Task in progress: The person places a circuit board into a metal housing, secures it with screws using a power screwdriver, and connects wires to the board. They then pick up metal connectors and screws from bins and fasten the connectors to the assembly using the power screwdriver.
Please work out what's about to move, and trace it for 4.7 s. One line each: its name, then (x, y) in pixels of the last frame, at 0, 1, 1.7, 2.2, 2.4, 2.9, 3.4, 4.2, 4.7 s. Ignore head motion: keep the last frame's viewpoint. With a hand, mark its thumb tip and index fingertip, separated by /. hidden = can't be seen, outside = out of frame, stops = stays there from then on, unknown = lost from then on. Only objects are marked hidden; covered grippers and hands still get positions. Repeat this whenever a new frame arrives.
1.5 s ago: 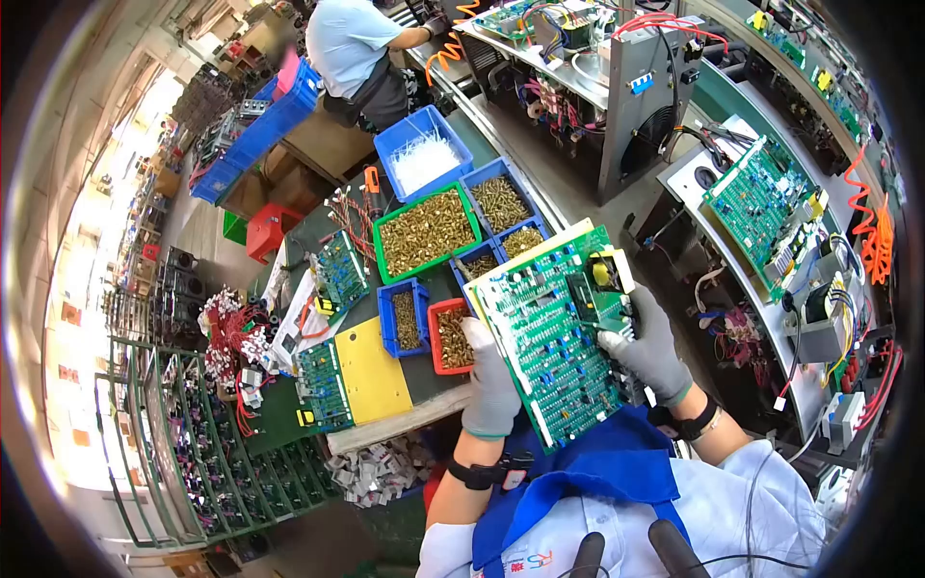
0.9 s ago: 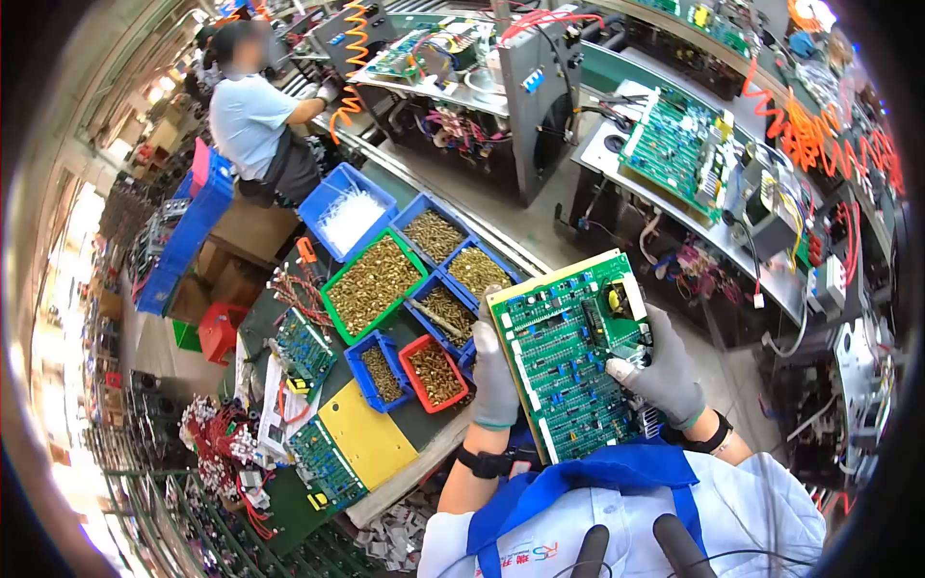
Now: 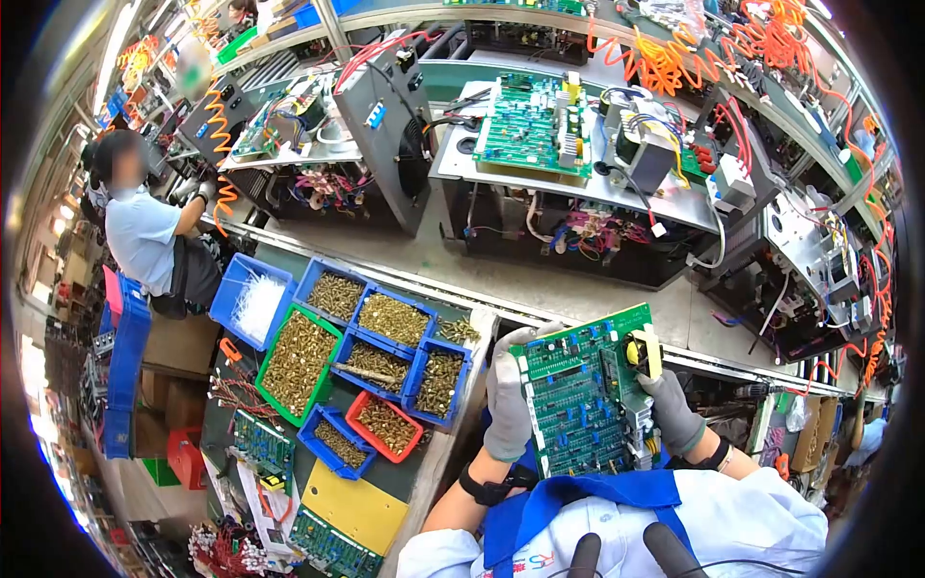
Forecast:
green circuit board: (590, 397) (793, 318) (803, 228) (797, 203) (802, 219) (786, 231) (788, 236) (780, 239) (778, 242)
left hand: (509, 360)/(535, 336) (796, 349)/(787, 323) (803, 235)/(796, 224) (798, 216)/(795, 208) (803, 223)/(801, 219) (808, 229)/(805, 224) (806, 228)/(802, 224) (800, 252)/(785, 224) (790, 255)/(786, 230)
right hand: (644, 375)/(626, 383) (831, 321)/(818, 326) (858, 238)/(846, 229) (824, 248)/(823, 248) (832, 254)/(831, 250) (815, 201)/(812, 197) (807, 206)/(808, 211) stops

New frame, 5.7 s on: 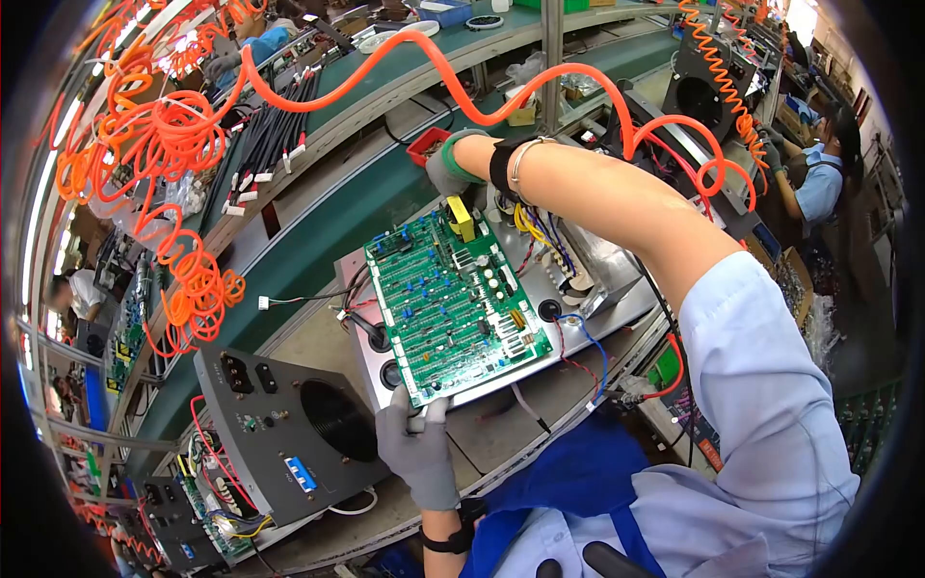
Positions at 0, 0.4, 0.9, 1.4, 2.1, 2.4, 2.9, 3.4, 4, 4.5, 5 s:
left hand: (437, 406)/(402, 388) (438, 404)/(407, 390) (443, 422)/(401, 402) outside outside outside unknown
right hand: (459, 196)/(458, 192) (458, 191)/(461, 185) (413, 469)/(367, 468) (423, 573)/(426, 559) outside outside unknown

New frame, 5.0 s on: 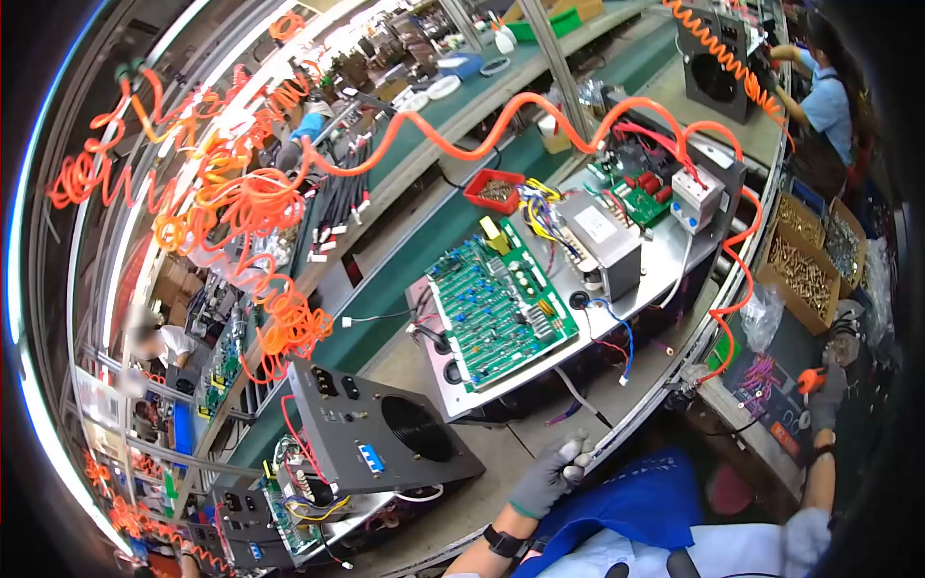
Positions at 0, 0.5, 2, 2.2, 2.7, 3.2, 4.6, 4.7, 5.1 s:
orange power screwdriver: (818, 380) hidden (582, 420) (646, 370) (526, 410) (389, 386) (300, 314) (303, 314) (308, 307)
left hand: (569, 440)/(585, 439) (612, 430)/(633, 429) (460, 419)/(482, 408) (445, 423)/(468, 415) (423, 427)/(449, 418) (449, 404)/(430, 392) (469, 400)/(463, 389) stops

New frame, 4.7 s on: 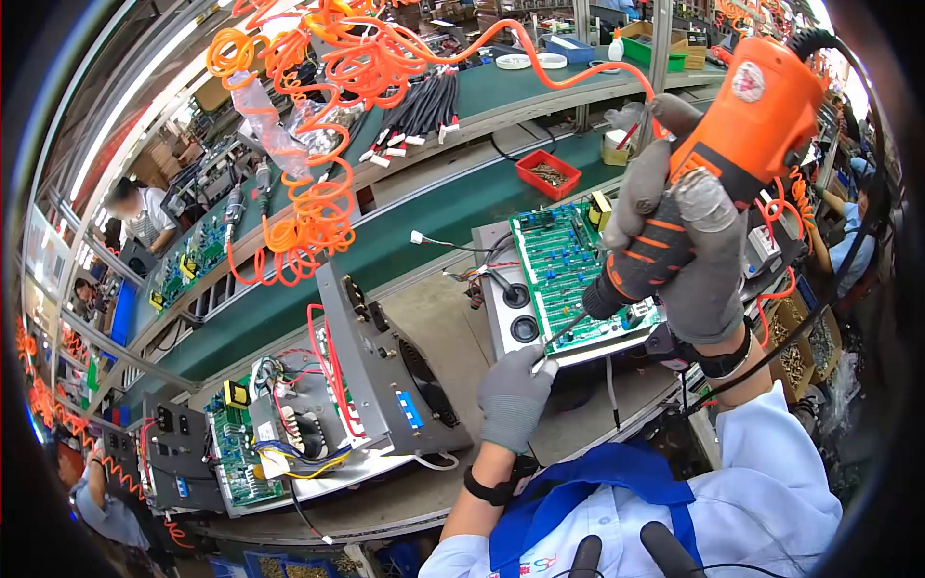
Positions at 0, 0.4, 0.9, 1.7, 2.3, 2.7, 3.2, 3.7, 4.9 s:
orange power screwdriver: (701, 185) (673, 180) (572, 155) (592, 143) (577, 145) (591, 143) (568, 143) (643, 167) (750, 396)
left hand: (552, 362)/(538, 350) (550, 359)/(541, 353) (574, 356)/(548, 326) (566, 352)/(534, 335) (569, 351)/(536, 332) (568, 351)/(541, 337) (567, 351)/(544, 344) (534, 381)/(535, 359) (531, 420)/(551, 419)
right hand: (688, 167)/(650, 105) (632, 190)/(615, 125) (508, 199)/(528, 177) (549, 148)/(540, 129) (528, 169)/(519, 144) (553, 148)/(537, 130) (537, 165)/(524, 144) (659, 190)/(582, 122) (766, 398)/(747, 360)

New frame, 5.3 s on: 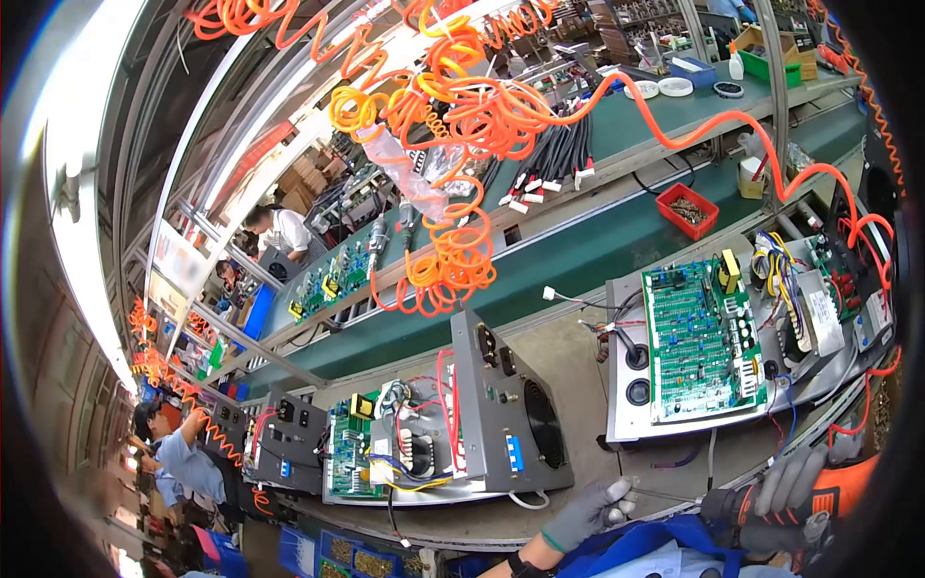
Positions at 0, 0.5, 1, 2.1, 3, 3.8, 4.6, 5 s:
orange power screwdriver: (802, 499) (797, 449) (757, 501) hidden hidden (872, 252) hidden hidden
left hand: (622, 480)/(638, 482) (600, 467)/(619, 465) (596, 490)/(613, 488) (638, 469)/(665, 484) (628, 468)/(648, 474) (656, 468)/(670, 469) (647, 458)/(663, 466) (636, 454)/(650, 459)
right hand: (820, 483)/(790, 508) (813, 440)/(788, 420) (769, 519)/(759, 488) unknown

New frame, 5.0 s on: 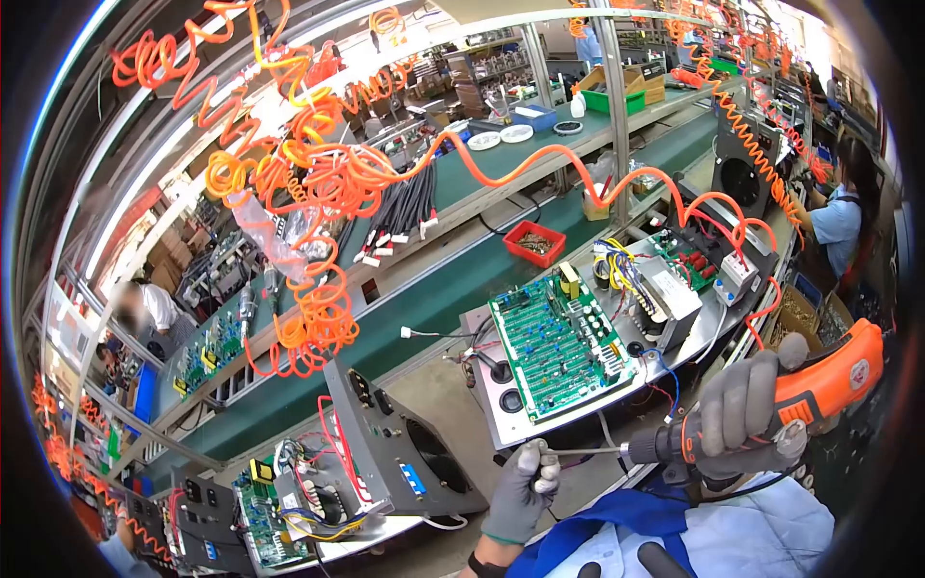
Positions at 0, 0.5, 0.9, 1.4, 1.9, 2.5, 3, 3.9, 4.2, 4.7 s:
orange power screwdriver: (766, 405) (576, 219) (477, 187) (453, 178) (448, 173) (452, 168) (446, 170) (550, 208) (657, 308) (700, 359)
left hand: (524, 446)/(540, 449) (502, 450)/(536, 454) (482, 480)/(506, 482) (480, 448)/(504, 454) (489, 320)/(481, 320) (515, 316)/(497, 322) (510, 316)/(493, 323) (470, 405)/(491, 405) (484, 414)/(505, 409) (484, 420)/(501, 420)
right hand: (799, 424)/(792, 337) (546, 222)/(545, 167) (448, 196)/(453, 169) (426, 184)/(433, 170) (421, 181)/(429, 178) (422, 183)/(437, 193) (421, 181)/(428, 191) (521, 229)/(496, 172) (682, 318)/(644, 211) (725, 387)/(715, 279)

